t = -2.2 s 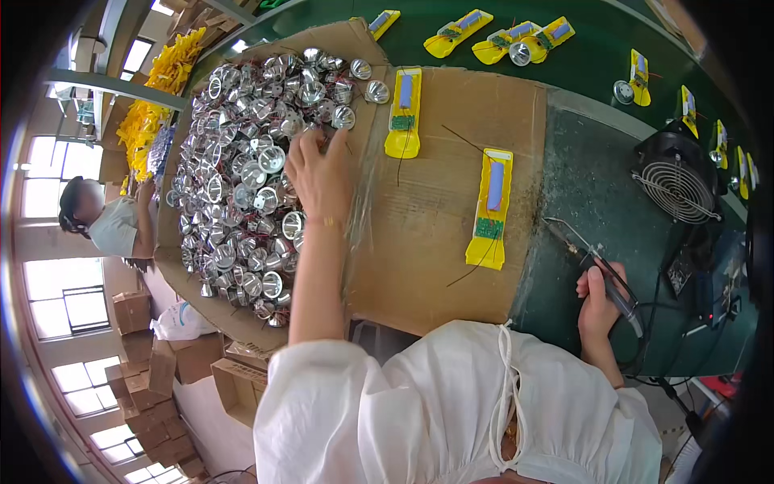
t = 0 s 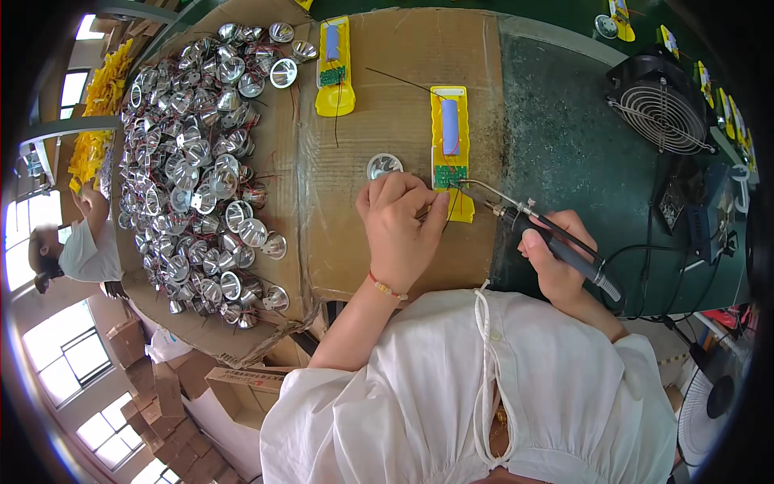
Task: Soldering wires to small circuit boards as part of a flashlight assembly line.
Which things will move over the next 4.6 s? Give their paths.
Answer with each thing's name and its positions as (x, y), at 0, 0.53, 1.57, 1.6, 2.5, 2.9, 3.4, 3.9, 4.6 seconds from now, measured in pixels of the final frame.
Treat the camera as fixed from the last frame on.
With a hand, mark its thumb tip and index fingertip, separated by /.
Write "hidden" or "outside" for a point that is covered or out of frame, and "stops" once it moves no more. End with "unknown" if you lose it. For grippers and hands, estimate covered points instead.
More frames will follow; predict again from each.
soldering iron with solder feed tube: (550, 242) (554, 239) (550, 234) (550, 233) (558, 231) (580, 230) (589, 228) (582, 229) (598, 215)
yellow flashlight housing with battery: (451, 152) (451, 152) (451, 152) (451, 152) (451, 152) (451, 152) (567, 43) (616, 22) (616, 22)
yellow flashlight housing with battery: outside outside outside outside outside outside outside outside (411, 126)
silver reflector cup with wires: hidden (385, 168) (390, 164) (390, 165) (390, 165) (404, 209) (527, 80) (588, 21) (588, 21)
right hand: (528, 230)/(535, 220) (537, 229)/(543, 218) (527, 225)/(532, 215) (526, 224)/(531, 215) (537, 219)/(543, 210) (563, 218)/(568, 211) (571, 213)/(576, 212) (562, 217)/(570, 211) (588, 201)/(588, 198)

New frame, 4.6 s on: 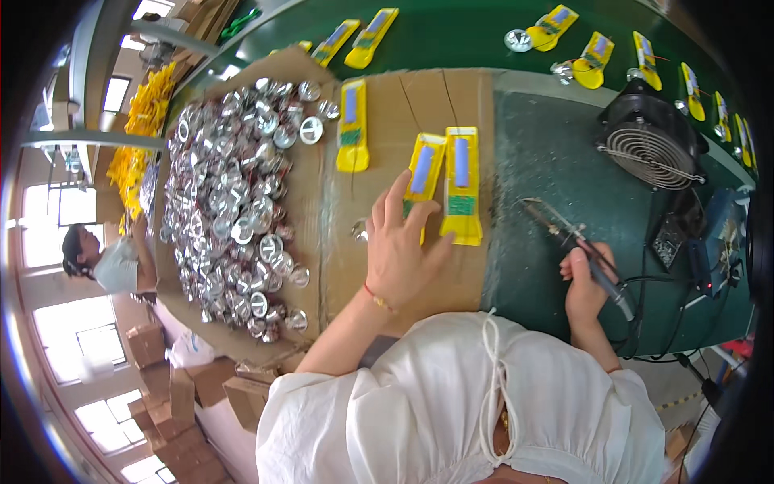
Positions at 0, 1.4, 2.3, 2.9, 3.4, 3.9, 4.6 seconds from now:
soldering iron with solder feed tube: (587, 259) (549, 269) (553, 267) (562, 264) hidden hidden (574, 270)
yellow flashlight housing with battery: (422, 179) (421, 180) (421, 180) (421, 180) (421, 180) (380, 153) (376, 147)
silver reflector cup with wires: (360, 230) (360, 230) (360, 230) (360, 230) (360, 230) (360, 230) (440, 259)
left hand: (438, 232)/(431, 210) (455, 232)/(453, 229) (457, 231)/(454, 229) (455, 232)/(453, 229) (449, 226)/(444, 223) (369, 174)/(360, 173) (442, 228)/(435, 225)
right hand: (576, 246)/(578, 242) (528, 259)/(537, 252) (529, 257)/(537, 250) (543, 254)/(549, 246) unknown

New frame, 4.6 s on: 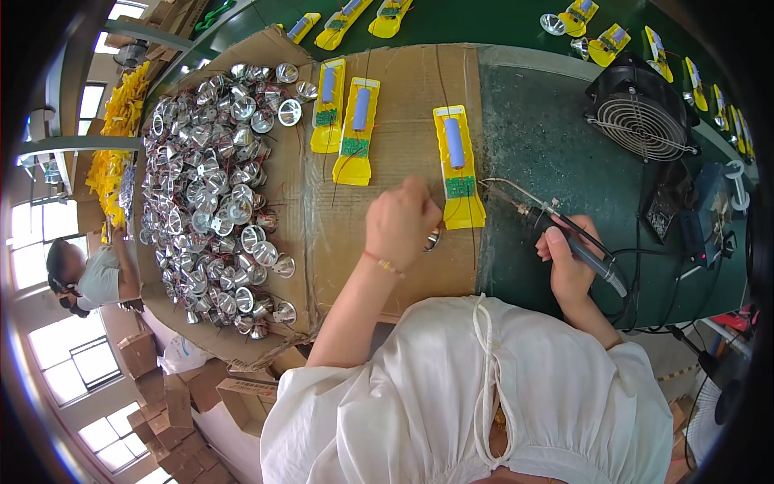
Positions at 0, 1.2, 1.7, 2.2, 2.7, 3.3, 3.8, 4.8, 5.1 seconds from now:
soldering iron with solder feed tube: (571, 242) (556, 239) (567, 239) (582, 236) (579, 232) (571, 233) (535, 246) (517, 241) (511, 239)
yellow flashlight housing with battery: (328, 105) (328, 105) (328, 105) (328, 105) (332, 118) (350, 152) stops
yellow flashlight housing with battery: (457, 167) (457, 167) (457, 167) (494, 20) (481, 18) stops
yellow flashlight housing with battery: (357, 132) (357, 132) (357, 132) (357, 132) (365, 142) (410, 175) stops
silver reflector cup with wires: (431, 238) (452, 244) (452, 245) (472, 55) (461, 48) stops
silver reflector cup with wires: (289, 113) (289, 113) (289, 113) (289, 113) (289, 113) (292, 112) (362, 228) hidden hidden
silver reflector cup with wires: hidden hidden hidden hidden hidden hidden (370, 268) (396, 276) (396, 276)
left hand: (431, 206)/(424, 203) (450, 200)/(442, 207) (452, 200)/(441, 207) (453, 32)/(441, 34) (360, 174)/(352, 185) (299, 140)/(303, 128) (347, 212)/(342, 209) (409, 219)/(406, 216) (410, 217)/(407, 216)
right hand: (549, 227)/(554, 220) (533, 229)/(538, 222) (548, 228)/(552, 221) (566, 223)/(570, 219) (562, 218)/(565, 215) (554, 224)/(557, 220) (511, 240)/(518, 231) unknown

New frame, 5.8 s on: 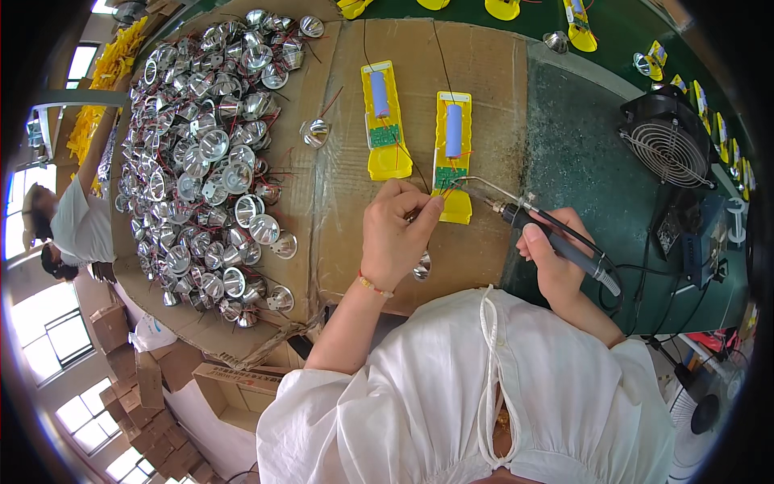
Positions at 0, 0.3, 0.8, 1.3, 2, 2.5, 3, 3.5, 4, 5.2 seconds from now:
soldering iron with solder feed tube: (550, 236) (551, 235) (551, 233) (546, 228) (554, 235) (549, 235) (581, 243) (600, 249) (610, 247) (582, 251)
yellow flashlight housing with battery: (452, 156) (452, 156) (452, 156) (452, 156) (452, 156) (452, 156) (452, 156) (459, 157) (505, 150) (502, 162)
silver reflector cup with wires: hidden hidden hidden hidden hidden hidden hidden (442, 243) (476, 225) (468, 237)
left hand: (438, 200)/(433, 201) (437, 200)/(434, 200) (437, 200)/(434, 200) (436, 201)/(433, 201) (432, 198)/(429, 200) (433, 198)/(430, 202) (432, 197)/(429, 201) (436, 204)/(424, 212) (475, 194)/(467, 181) (477, 199)/(470, 200)
right hand: (527, 227)/(534, 220) (528, 225)/(533, 218) (527, 224)/(532, 215) (519, 217)/(525, 211) (529, 224)/(534, 218) (525, 225)/(531, 219) (561, 228)/(565, 222) (584, 235)/(587, 229) (598, 232)/(599, 230) (566, 238)/(570, 229)

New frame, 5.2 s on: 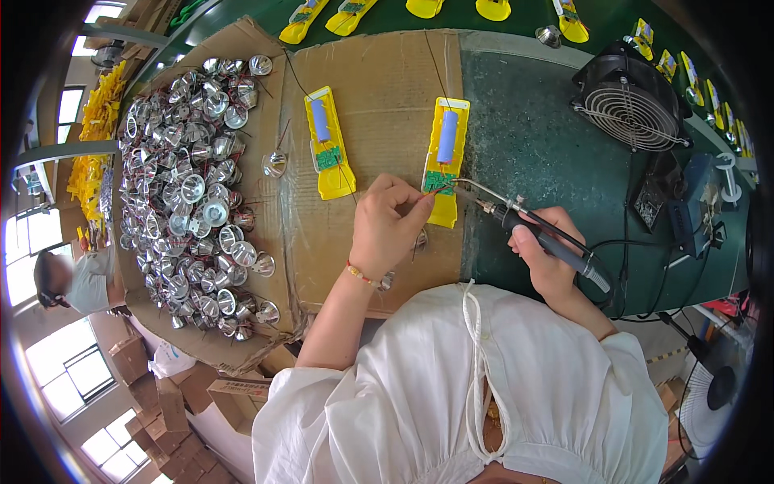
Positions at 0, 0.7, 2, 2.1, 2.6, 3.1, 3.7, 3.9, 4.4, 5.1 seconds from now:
soldering iron with solder feed tube: (539, 238) (554, 242) (575, 224) (576, 224) (563, 222) (568, 221) (579, 225) (573, 227) (541, 212) (527, 195)
yellow flashlight housing with battery: (444, 162) (444, 162) (452, 140) (467, 100) (584, 7) stops
yellow flashlight housing with battery and red wire: (493, 8) (493, 8) (493, 8) (493, 8) outside (495, 10) (431, 126) stops
yellow flashlight housing with battery: (424, 7) (424, 7) (424, 7) (424, 7) (424, 7) (456, 3) (384, 134) stops
silver reflector cup with wires: (420, 240) (417, 239) (430, 220) (454, 174) (571, 29) stops
silver reflector cup with wires: (385, 281) (385, 281) (385, 281) (385, 281) (385, 281) (385, 281) (385, 281) (382, 281) (417, 201) hidden
left hand: (428, 201)/(422, 202) (432, 200)/(421, 208) (419, 180)/(412, 193) (427, 144)/(417, 155) outside (467, 28)/(462, 28) (375, 239)/(353, 239) (390, 248)/(381, 245) (421, 172)/(413, 160) (422, 161)/(414, 165)
right hand: (518, 227)/(525, 217) (529, 234)/(538, 220) (560, 214)/(565, 209) (555, 213)/(560, 209) (543, 212)/(550, 207) (546, 211)/(553, 207) (564, 207)/(564, 201) (557, 214)/(560, 208) (514, 203)/(523, 190) (497, 184)/(505, 179)

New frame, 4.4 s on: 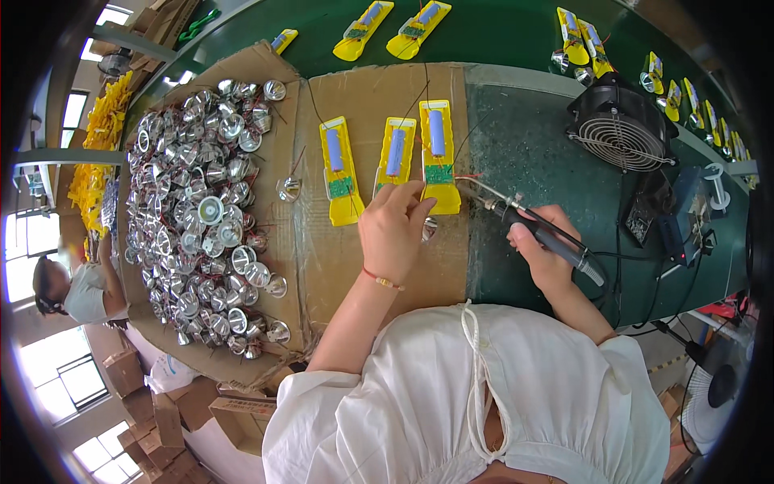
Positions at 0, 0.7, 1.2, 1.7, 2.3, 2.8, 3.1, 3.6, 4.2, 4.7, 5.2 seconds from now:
soldering iron with solder feed tube: (539, 235) (526, 219) (536, 221) (541, 227) (551, 228) (564, 237) (575, 242) (573, 235) (569, 234) (550, 263) (512, 276)
yellow flashlight housing with battery and red wire: (438, 157) (438, 157) (438, 157) (438, 157) (438, 157) (438, 157) (436, 155) (527, 36) stops
yellow flashlight housing with battery: (394, 163) (394, 163) (394, 163) (394, 163) (394, 163) (394, 163) (394, 163) (394, 163) (421, 212) stops
silver reflector cup with wires: (428, 227) hidden hidden hidden hidden hidden (424, 242) (490, 49) (494, 59) stops
left hand: (430, 199)/(423, 189) (431, 189)/(423, 193) (431, 190)/(424, 193) (436, 202)/(432, 199) (434, 194)/(430, 195) (433, 193)/(428, 193) (426, 193)/(419, 193) (505, 33)/(484, 6) (412, 215)/(393, 192) (292, 172)/(293, 177) (410, 246)/(405, 250)
right hand: (515, 227)/(523, 215) (500, 210)/(507, 206) (508, 208)/(514, 202) (514, 215)/(520, 211) (526, 216)/(530, 208) (548, 226)/(549, 221) (556, 225)/(558, 220) (556, 219)/(560, 217) (558, 222)/(558, 217) (533, 252)/(536, 245) (485, 270)/(494, 260)

